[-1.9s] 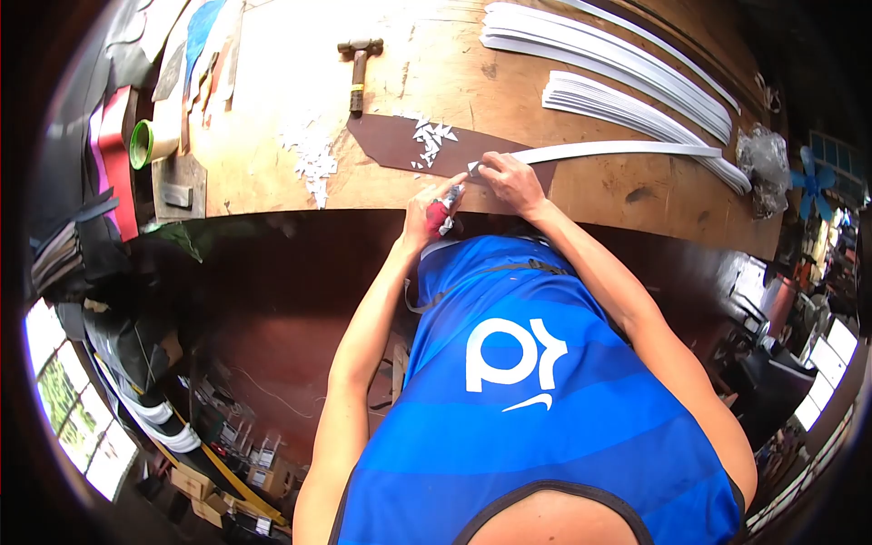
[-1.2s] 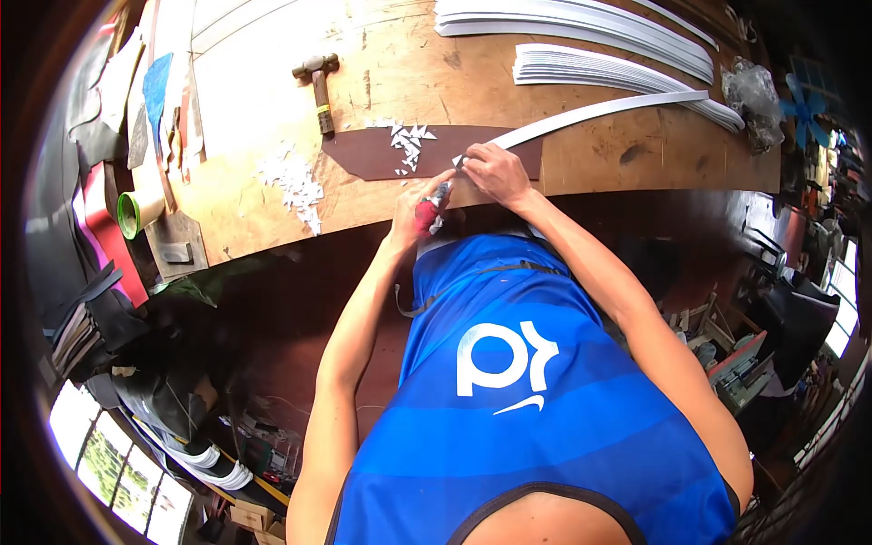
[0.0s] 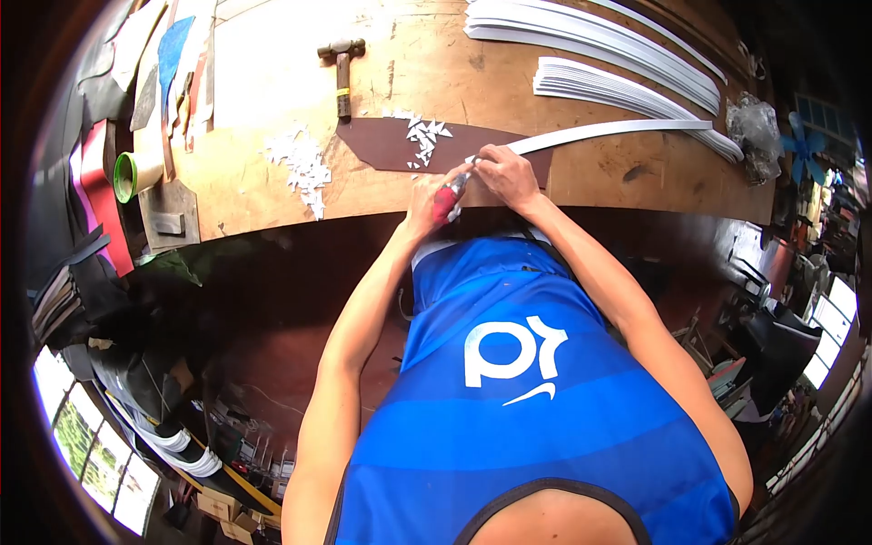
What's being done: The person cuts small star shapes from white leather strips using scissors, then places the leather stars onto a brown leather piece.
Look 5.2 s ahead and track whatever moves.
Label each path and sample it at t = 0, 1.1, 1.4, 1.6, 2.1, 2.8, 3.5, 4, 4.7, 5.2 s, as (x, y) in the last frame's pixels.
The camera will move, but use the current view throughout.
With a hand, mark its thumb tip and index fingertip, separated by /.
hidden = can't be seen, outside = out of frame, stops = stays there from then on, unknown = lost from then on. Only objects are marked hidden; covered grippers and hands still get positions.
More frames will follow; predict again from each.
knife with red wrapped handle: (450, 193) (408, 179) (456, 217) (481, 219) (498, 214) (504, 208) (449, 213) (494, 165) (467, 158) (453, 84)
white leather strip: (599, 128) (608, 132) (610, 131) (605, 132) (603, 134) (596, 136) (592, 139) (620, 128) (617, 128) (660, 94)
small dark metal template: (476, 162) (475, 166) (474, 166) (473, 168) (474, 171) (473, 169) (483, 157) (571, 181) hidden hidden
left hand: (461, 185)/(468, 163) (432, 162)/(432, 146) (460, 195)/(451, 180) (480, 196)/(466, 184) (489, 192)/(473, 185) (496, 188)/(483, 182) (458, 196)/(452, 184) (480, 165)/(486, 143) (466, 165)/(465, 154) (454, 95)/(455, 85)
right hand: (478, 169)/(483, 166) (482, 171)/(488, 168) (488, 170)/(486, 167) (488, 171)/(484, 169) (487, 169)/(476, 169) (485, 172)/(477, 170) (488, 160)/(474, 153) (576, 162)/(565, 160) (661, 117)/(667, 131) (720, 114)/(720, 118)

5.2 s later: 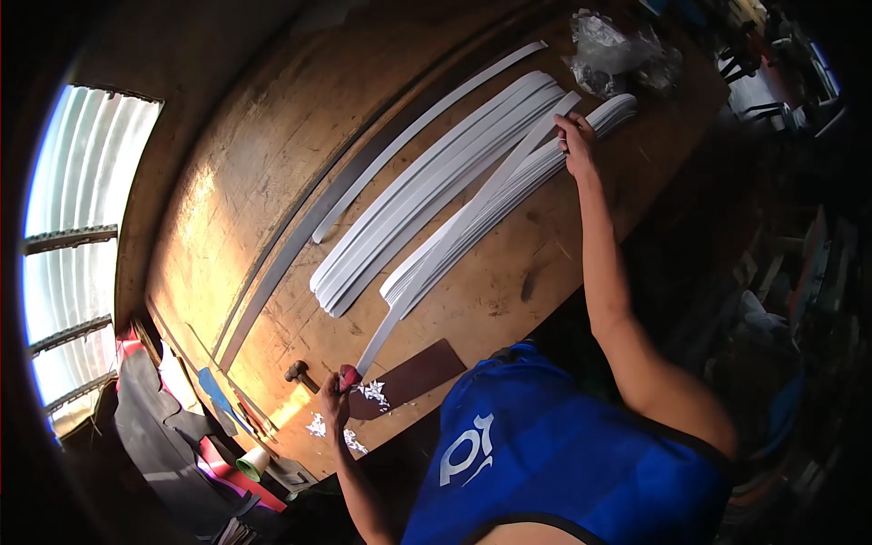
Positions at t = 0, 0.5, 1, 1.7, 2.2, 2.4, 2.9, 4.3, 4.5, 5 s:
knife with red wrapped handle: (346, 379) (308, 296) (313, 296) (371, 395) (394, 431) (401, 421) (419, 422) stops
white leather strip: (467, 219) (425, 181) hidden hidden hidden hidden hidden hidden hidden hidden
white leather strip: hidden hidden hidden (459, 245) (465, 307) (461, 315) (450, 328) (439, 330) stops
small dark metal template: hidden hidden (495, 197) (395, 305) (431, 371) (431, 373) (412, 384) (400, 394) stops
left hand: (352, 384)/(348, 377) (313, 300)/(310, 299) (318, 303)/(312, 304) (380, 387)/(374, 383) (395, 419)/(389, 412) (402, 411)/(395, 404) (413, 420)/(399, 408) (411, 411)/(401, 407) (412, 411)/(402, 407) unknown
right hand: (554, 116)/(560, 116) (545, 101)/(557, 104) (478, 193)/(480, 193) (400, 317)/(392, 306) (438, 377)/(428, 371) (436, 378)/(427, 374) (415, 386)/(401, 384) (410, 390)/(404, 390) stops

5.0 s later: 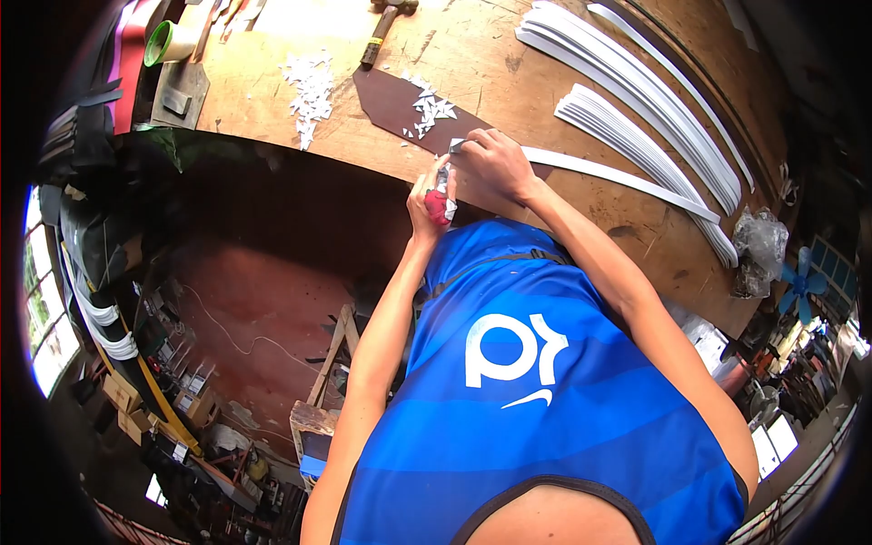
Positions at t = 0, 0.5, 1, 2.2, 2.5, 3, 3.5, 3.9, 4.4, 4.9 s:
knife with red wrapped handle: (441, 195) (441, 197) (447, 196) (461, 203) (453, 201) (423, 187) (416, 174) (415, 167) (412, 165) (424, 161)
white leather strip: (601, 170) (601, 170) (600, 172) (569, 171) (578, 168) (597, 167) stops

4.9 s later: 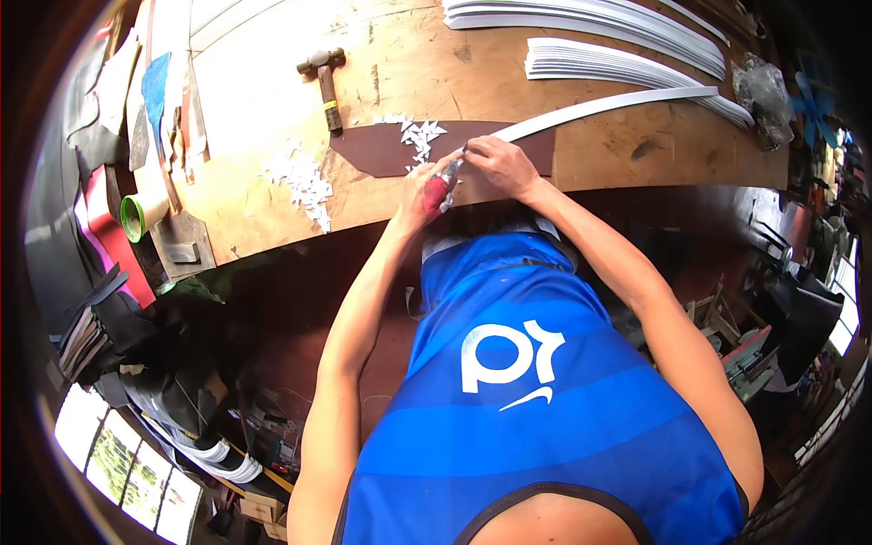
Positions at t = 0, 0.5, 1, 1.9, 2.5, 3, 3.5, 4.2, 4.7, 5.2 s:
knife with red wrapped handle: (440, 187) (436, 192) (438, 195) (422, 199) (485, 208) (495, 204) (489, 201) (442, 221) (474, 146) (461, 142)
white leather strip: (595, 105) (592, 107) (590, 108) (605, 106) (597, 114) (595, 112) (596, 112) (599, 124) (633, 106) (649, 110)
small dark metal template: (465, 151) (462, 155) (462, 154) (465, 156) (460, 163) (461, 162) (459, 159) (487, 137) (589, 161) (618, 125)
left hand: (455, 180)/(459, 153) (453, 187)/(455, 159) (450, 193)/(453, 165) (438, 182)/(437, 168) (479, 187)/(466, 180) (483, 183)/(468, 176) (481, 179)/(465, 173) (444, 200)/(425, 187) (468, 154)/(467, 138) (475, 157)/(476, 141)
right hand: (478, 163)/(469, 154) (477, 161)/(468, 154) (477, 162)/(469, 156) (479, 161)/(467, 153) (473, 161)/(469, 161) (474, 160)/(465, 161) (475, 161)/(465, 161) (480, 141)/(465, 129) (593, 132)/(584, 136) (624, 94)/(617, 97)

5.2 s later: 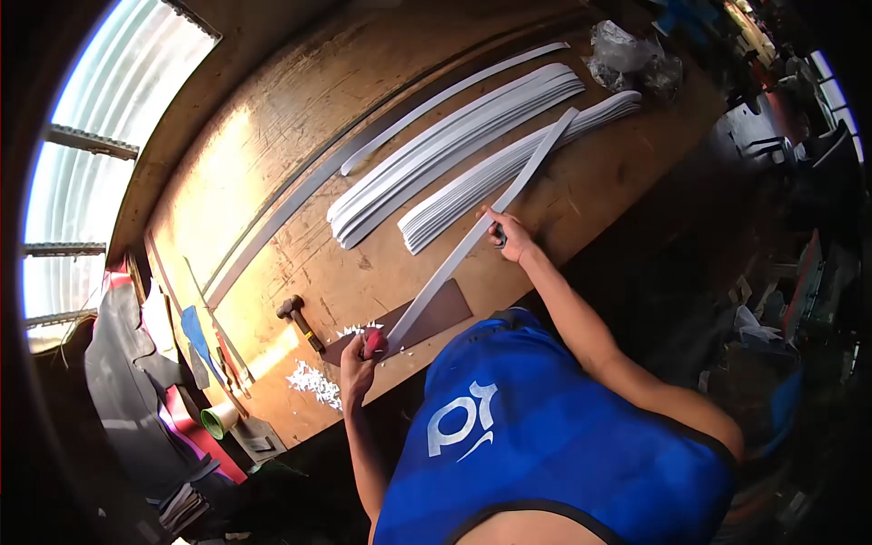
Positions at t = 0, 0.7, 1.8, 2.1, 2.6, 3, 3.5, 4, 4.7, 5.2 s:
knife with red wrapped handle: (371, 343) (314, 213) (402, 227) (396, 227) (376, 312) (377, 323) (413, 306) (384, 349) (393, 366) (397, 376)
white leather strip: (477, 232) (451, 112) hidden hidden hidden hidden hidden hidden hidden hidden
white leather strip: hidden hidden (507, 158) (511, 154) (504, 193) (498, 213) (530, 222) (523, 231) (510, 251) (509, 250)
left hand: (384, 348)/(381, 336) (323, 214)/(319, 208) (409, 231)/(395, 233) (404, 229)/(392, 230) (388, 319)/(386, 313) (391, 330)/(390, 324) (420, 312)/(415, 310) (393, 337)/(385, 339) (397, 351)/(391, 342) (401, 360)/(394, 351)
right hand: (487, 209)/(484, 215) (556, 64)/(562, 65) (473, 189)/(464, 180) (477, 187)/(467, 174) (543, 147)/(530, 142) (582, 135)/(572, 129) (644, 146)/(626, 133) (449, 300)/(441, 291) (439, 311)/(431, 305) (438, 312)/(429, 306)

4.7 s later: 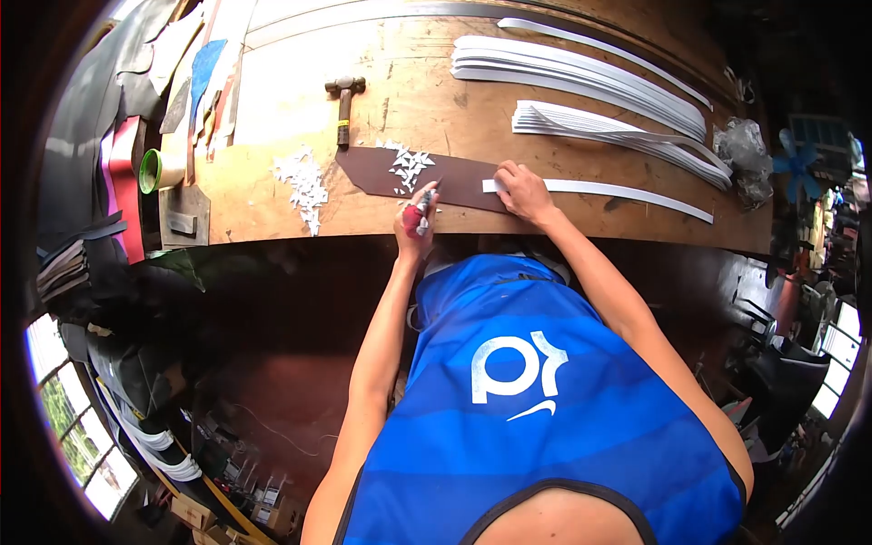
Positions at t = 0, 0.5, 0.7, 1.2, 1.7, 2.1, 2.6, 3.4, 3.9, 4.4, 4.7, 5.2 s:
knife with red wrapped handle: (418, 210) (416, 222) (425, 225) (416, 207) (405, 220) (374, 239) (417, 234) (450, 223) stops
white leather strip: (608, 189) (607, 189) (607, 189) (609, 188) (595, 187) (588, 188) stops
left hand: (436, 197)/(434, 185) (434, 208)/(433, 195) (443, 214)/(442, 201) (434, 195)/(432, 181) (423, 207)/(422, 193) (388, 224)/(387, 215) (428, 221)/(422, 196) (460, 203)/(453, 189) stops
right hand: (501, 192)/(500, 180) (499, 191)/(497, 180) (498, 191)/(497, 179) (500, 191)/(498, 180) (480, 196)/(479, 183) (477, 195)/(474, 184) (487, 184)/(478, 169) (484, 195)/(478, 185) (478, 191)/(474, 185) stops

